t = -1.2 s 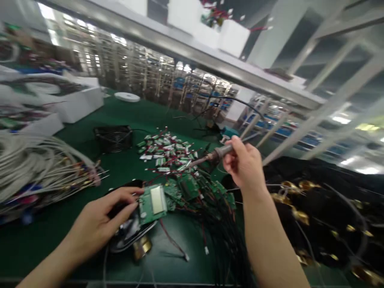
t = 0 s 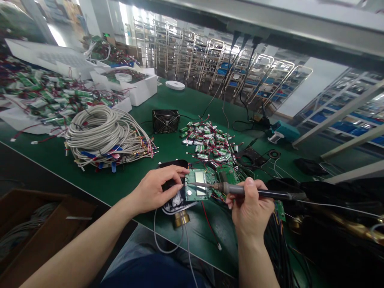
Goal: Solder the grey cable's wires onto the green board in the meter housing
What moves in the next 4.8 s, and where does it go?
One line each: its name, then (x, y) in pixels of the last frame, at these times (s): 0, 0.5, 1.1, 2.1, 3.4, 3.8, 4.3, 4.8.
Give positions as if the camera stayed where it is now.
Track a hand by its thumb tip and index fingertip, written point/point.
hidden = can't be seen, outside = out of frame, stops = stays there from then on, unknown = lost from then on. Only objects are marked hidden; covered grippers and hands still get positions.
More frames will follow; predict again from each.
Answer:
soldering iron: (240, 190) (238, 191) (236, 191) (236, 175) (211, 179) (210, 178) (242, 182) (245, 191)
right hand: (248, 178)/(245, 191) (244, 179)/(241, 192) (241, 179)/(239, 191) (233, 176)/(230, 169) (194, 191)/(202, 180) (194, 192)/(201, 179) (232, 183)/(239, 167) (251, 187)/(243, 189)

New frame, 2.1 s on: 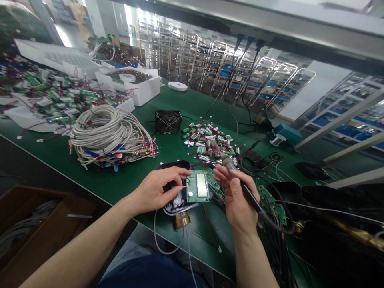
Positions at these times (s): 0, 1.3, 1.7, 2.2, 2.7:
soldering iron: (238, 178) (212, 180) (211, 180) (243, 184) (246, 194)
right hand: (234, 178)/(232, 171) (195, 192)/(204, 181) (195, 193)/(203, 180) (234, 185)/(241, 169) (253, 189)/(245, 192)

